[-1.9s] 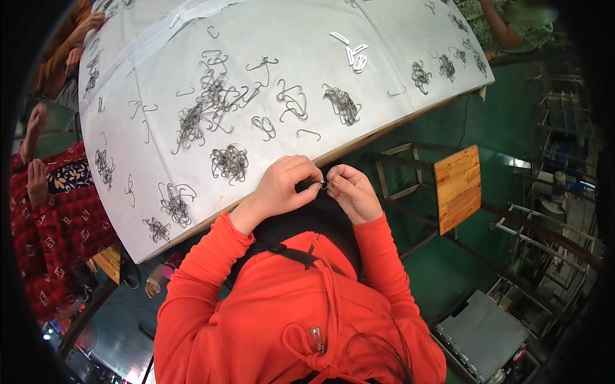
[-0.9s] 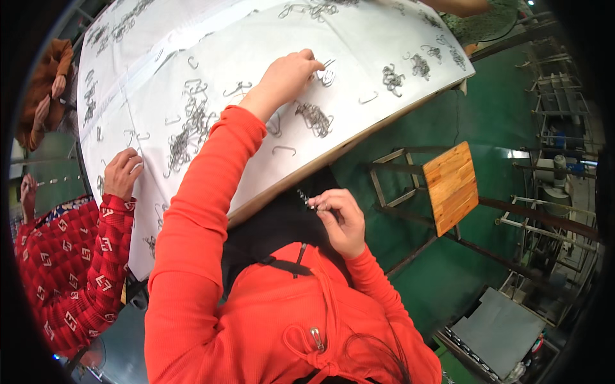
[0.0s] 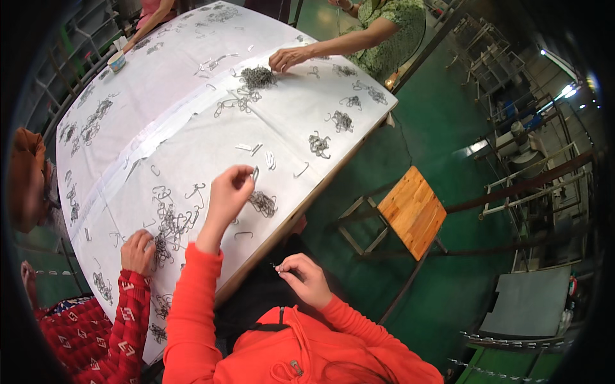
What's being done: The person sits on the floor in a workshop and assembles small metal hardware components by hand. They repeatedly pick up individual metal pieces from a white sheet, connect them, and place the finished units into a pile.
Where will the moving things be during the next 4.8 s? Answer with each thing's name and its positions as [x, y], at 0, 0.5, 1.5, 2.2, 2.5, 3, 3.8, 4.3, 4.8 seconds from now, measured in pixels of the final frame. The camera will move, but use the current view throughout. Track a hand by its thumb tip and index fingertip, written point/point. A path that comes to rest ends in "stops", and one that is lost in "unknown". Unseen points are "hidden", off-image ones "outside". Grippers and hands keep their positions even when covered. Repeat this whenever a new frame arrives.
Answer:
small white clip: [255, 174] [261, 258] hidden hidden hidden hidden hidden hidden hidden
metal wire hook: hidden hidden hidden [197, 210] [215, 207] [259, 267] [239, 227] [277, 191] [276, 193]
left hand: [249, 182]/[251, 172] [264, 262]/[266, 257] [268, 272]/[266, 268] [270, 271]/[269, 267] [269, 270]/[266, 267] stops
right hand: [282, 274]/[283, 270] [276, 275]/[277, 270] [216, 228]/[214, 224] [209, 206]/[212, 206] [235, 208]/[233, 205] [279, 260]/[277, 256] [257, 224]/[257, 223] [290, 189]/[292, 186] [257, 223]/[258, 225]

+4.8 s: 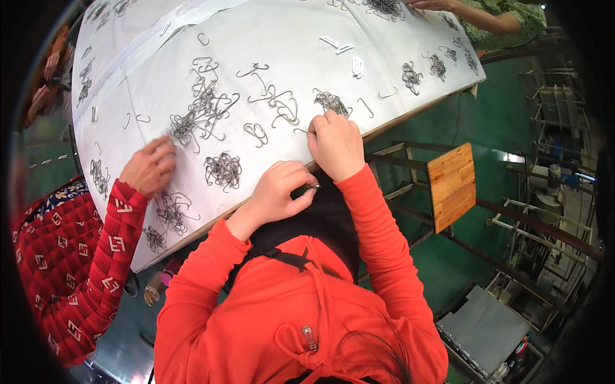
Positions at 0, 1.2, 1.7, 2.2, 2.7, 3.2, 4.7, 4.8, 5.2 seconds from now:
linked metal hook chain: [314, 187] [317, 185] hidden hidden hidden [320, 186] [321, 182] [321, 181] [328, 184]
metal wire hook: [302, 131] [365, 108] stops
tangle of metal hooks: [206, 98] [206, 98] [206, 98] [206, 98] [209, 106] [226, 104] stops
left hand: [312, 189]/[310, 186] [313, 191]/[313, 186] [313, 191]/[314, 184] [314, 192]/[318, 178] [316, 193]/[321, 169] [314, 191]/[315, 186] [313, 168]/[318, 160] [315, 157]/[320, 150] [356, 63]/[353, 58]
right hand: [317, 130]/[319, 133] [274, 105]/[278, 91] [260, 106]/[259, 103] [241, 104]/[244, 100] [217, 100]/[220, 94] [283, 91]/[280, 85] [322, 191]/[329, 190] [324, 192]/[329, 191] [333, 194]/[340, 192]

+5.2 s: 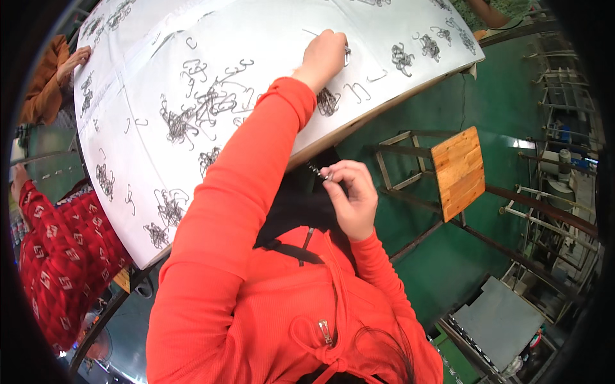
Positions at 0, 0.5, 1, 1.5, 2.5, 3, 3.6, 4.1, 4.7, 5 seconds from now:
linked metal hook chain: [319, 173] [324, 171] [310, 170] [288, 169] [292, 171] [294, 173] [312, 169] [320, 176] [331, 177] [331, 169]
small white clip: [346, 54] [285, 93] [290, 143] [276, 148] hidden hidden hidden hidden hidden hidden
metal wire hook: hidden hidden hidden hidden [251, 123] [281, 120] [324, 168] [326, 168] hidden hidden
left hand: [343, 50]/[341, 46] [285, 102]/[301, 92] [284, 146]/[297, 136] [279, 147]/[283, 149] [292, 181]/[290, 171] [288, 177]/[289, 172] [308, 175]/[310, 166] [312, 178]/[315, 164] [315, 177]/[317, 168] [327, 58]/[334, 55]
right hand: [326, 182]/[331, 179] [333, 177]/[337, 172] [318, 175]/[320, 170] [295, 172]/[297, 168] [258, 120]/[262, 119] [285, 118]/[287, 111] [330, 165]/[329, 164] [333, 166]/[329, 169] [344, 176]/[344, 173] [349, 180]/[352, 178]

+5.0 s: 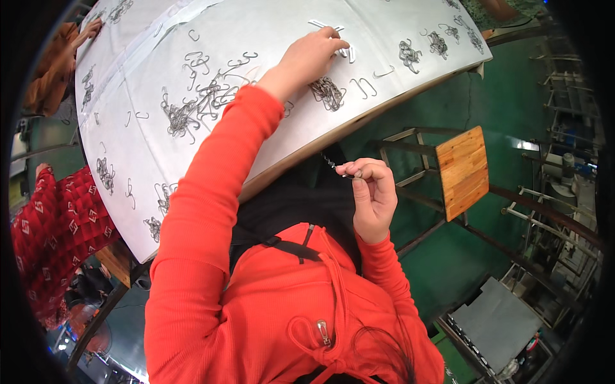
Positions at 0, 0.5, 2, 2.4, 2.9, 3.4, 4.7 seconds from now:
linked metal hook chain: [335, 166] [344, 160] [325, 165] [328, 161] [320, 167] [312, 172] [334, 164]
small white clip: [342, 50] [362, 82] [323, 151] [325, 158] hidden hidden hidden
metal wire hook: hidden hidden hidden hidden [258, 123] [261, 102] hidden
left hand: [333, 52]/[341, 49] [356, 88]/[356, 81] [321, 156]/[323, 155] [319, 165]/[320, 161] [304, 176]/[310, 165] [307, 176]/[307, 172] [350, 55]/[357, 50]
right hand: [354, 178]/[357, 175] [361, 165]/[364, 162] [327, 168]/[334, 164] [328, 169]/[334, 168] [263, 123]/[266, 118] [263, 100]/[267, 104] [342, 175]/[348, 172]

